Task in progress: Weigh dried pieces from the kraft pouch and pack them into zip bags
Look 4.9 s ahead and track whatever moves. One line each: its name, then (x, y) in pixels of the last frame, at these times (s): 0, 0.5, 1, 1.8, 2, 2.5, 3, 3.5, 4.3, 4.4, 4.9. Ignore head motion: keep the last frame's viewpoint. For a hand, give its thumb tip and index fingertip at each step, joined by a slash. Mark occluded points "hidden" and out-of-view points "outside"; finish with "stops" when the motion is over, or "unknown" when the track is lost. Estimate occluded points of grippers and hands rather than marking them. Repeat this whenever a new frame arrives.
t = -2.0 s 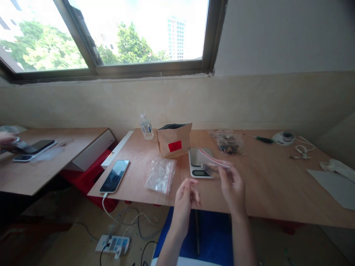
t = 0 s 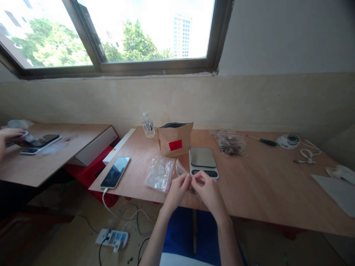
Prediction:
clear zip bag with red seal: (186, 180) (200, 172) (176, 159) (173, 161) (174, 162) (176, 161) stops
clump of dark dried pieces: hidden hidden hidden hidden hidden (175, 152) (177, 145) (178, 111) (172, 124) (171, 125) hidden
left hand: (191, 176)/(190, 186) (189, 181)/(191, 194) (179, 163)/(179, 160) (178, 167)/(179, 167) (179, 168)/(180, 168) (173, 162)/(178, 168) (172, 161)/(178, 162) (172, 161)/(178, 163) (172, 161)/(178, 164) (172, 161)/(178, 163) (179, 166)/(178, 161)
right hand: (192, 177)/(193, 182) (214, 160)/(215, 163) (186, 147)/(187, 147) (173, 162)/(167, 159) (175, 164)/(169, 161) (175, 156)/(172, 153) (175, 146)/(174, 144) (174, 113)/(174, 109) (170, 126)/(168, 122) (172, 128)/(168, 124) (181, 140)/(175, 142)

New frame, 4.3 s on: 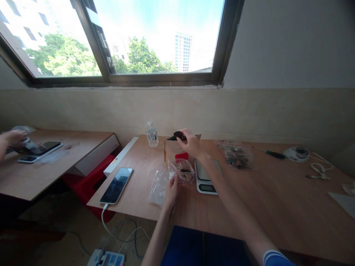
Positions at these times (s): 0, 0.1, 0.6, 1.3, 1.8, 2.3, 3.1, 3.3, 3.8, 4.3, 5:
small bunch of dark and tan dried pieces: hidden hidden hidden hidden hidden hidden hidden hidden hidden (189, 173) (198, 143)
left hand: (178, 174)/(184, 177) (178, 174)/(184, 176) (186, 180)/(184, 174) (184, 180)/(181, 177) (181, 179)/(182, 179) (179, 178)/(178, 179) (181, 179)/(177, 172) (180, 178)/(178, 174) (181, 177)/(183, 174) (180, 177)/(180, 173) (176, 177)/(176, 172)
right hand: (178, 138)/(176, 133) (179, 139)/(176, 136) (189, 153)/(183, 155) (187, 181)/(180, 173) (181, 177)/(178, 177) (181, 172)/(181, 174) (185, 168)/(185, 169) (184, 174)/(183, 170) (185, 177)/(182, 170) (186, 173)/(185, 170) (201, 141)/(200, 138)

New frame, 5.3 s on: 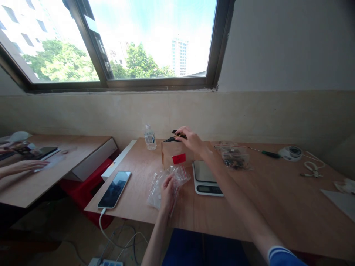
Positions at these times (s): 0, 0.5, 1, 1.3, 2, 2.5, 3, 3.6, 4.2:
clear zip bag with red seal: (178, 178) (179, 178) (182, 177) (194, 174) (183, 183) (181, 188) (171, 191) (165, 187) (168, 191)
clear zip bag with red seal: (236, 158) (236, 158) (236, 158) (236, 158) (236, 158) (236, 158) (236, 158) (235, 155) (228, 196)
left hand: (174, 179)/(173, 174) (175, 179)/(175, 174) (179, 181)/(179, 175) (187, 179)/(189, 175) (179, 170)/(178, 171) (177, 172)/(173, 174) (172, 182)/(175, 178) (173, 192)/(175, 183) (211, 195)/(207, 180)
right hand: (177, 136)/(175, 134) (176, 145)/(174, 146) (188, 169)/(190, 166) (198, 165)/(200, 159) (189, 177)/(188, 178) (193, 182)/(190, 182) (175, 187)/(177, 184) (229, 165)/(231, 163) (235, 182)/(238, 185)

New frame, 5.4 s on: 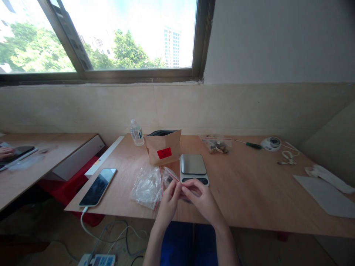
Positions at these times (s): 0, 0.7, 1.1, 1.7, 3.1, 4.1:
clear zip bag with red seal: (179, 186) (177, 188) (178, 190) (193, 182) (165, 172) (163, 169)
pinch of dark dried pieces: hidden hidden hidden hidden (168, 171) (166, 122)
left hand: (181, 184)/(184, 187) (182, 186)/(183, 194) (180, 187)/(185, 191) (181, 193)/(183, 211) (169, 177)/(170, 167) (166, 173)/(169, 169)
right hand: (184, 188)/(182, 189) (183, 188)/(182, 195) (184, 188)/(184, 194) (207, 163)/(206, 167) (167, 177)/(158, 165) (161, 126)/(159, 116)

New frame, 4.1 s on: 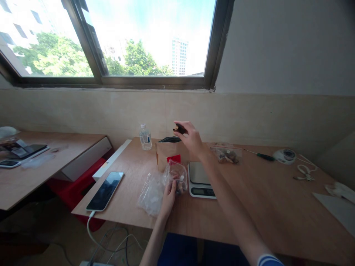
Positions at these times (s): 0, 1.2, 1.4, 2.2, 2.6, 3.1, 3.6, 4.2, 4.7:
bunch of brown dried slices: hidden hidden hidden (180, 177) (184, 170) (184, 145) (175, 140) hidden hidden
small dark dried piece: hidden hidden hidden hidden hidden hidden hidden (182, 173) (184, 135)
left hand: (175, 181)/(177, 176) (182, 190)/(176, 175) (181, 188)/(177, 177) (181, 187)/(179, 182) (180, 185)/(177, 177) stops
right hand: (175, 133)/(173, 123) (182, 168)/(175, 170) (182, 173)/(176, 177) (178, 185)/(173, 179) (180, 170)/(179, 167) (182, 143)/(181, 140) (174, 141)/(169, 138) (181, 176)/(178, 173) (186, 136)/(186, 136)

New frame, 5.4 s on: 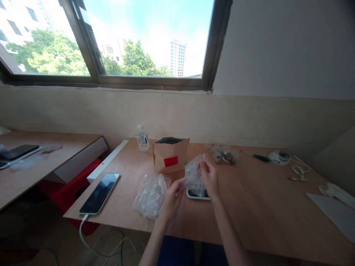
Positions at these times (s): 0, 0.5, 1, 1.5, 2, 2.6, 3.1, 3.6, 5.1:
clear zip bag with red seal: (194, 175) (181, 181) (174, 191) (159, 193) (154, 192) stops
clear zip bag of dried slices: (224, 157) (224, 157) (224, 157) (224, 157) (224, 157) (226, 156) (238, 187) (214, 206) (228, 200)
left hand: (183, 189)/(187, 181) (175, 175)/(176, 175) (162, 174)/(164, 179) (150, 176)/(152, 177) (167, 186)/(165, 177) (176, 191)/(181, 183) (198, 197)/(196, 184) (200, 196)/(197, 196) (187, 197)/(194, 200)
right hand: (200, 162)/(196, 167) (190, 169)/(185, 174) (178, 188)/(177, 181) (199, 177)/(195, 172) (216, 164)/(220, 159) (225, 162)/(224, 159) (237, 183)/(234, 181) (213, 192)/(212, 183) (235, 186)/(232, 187)

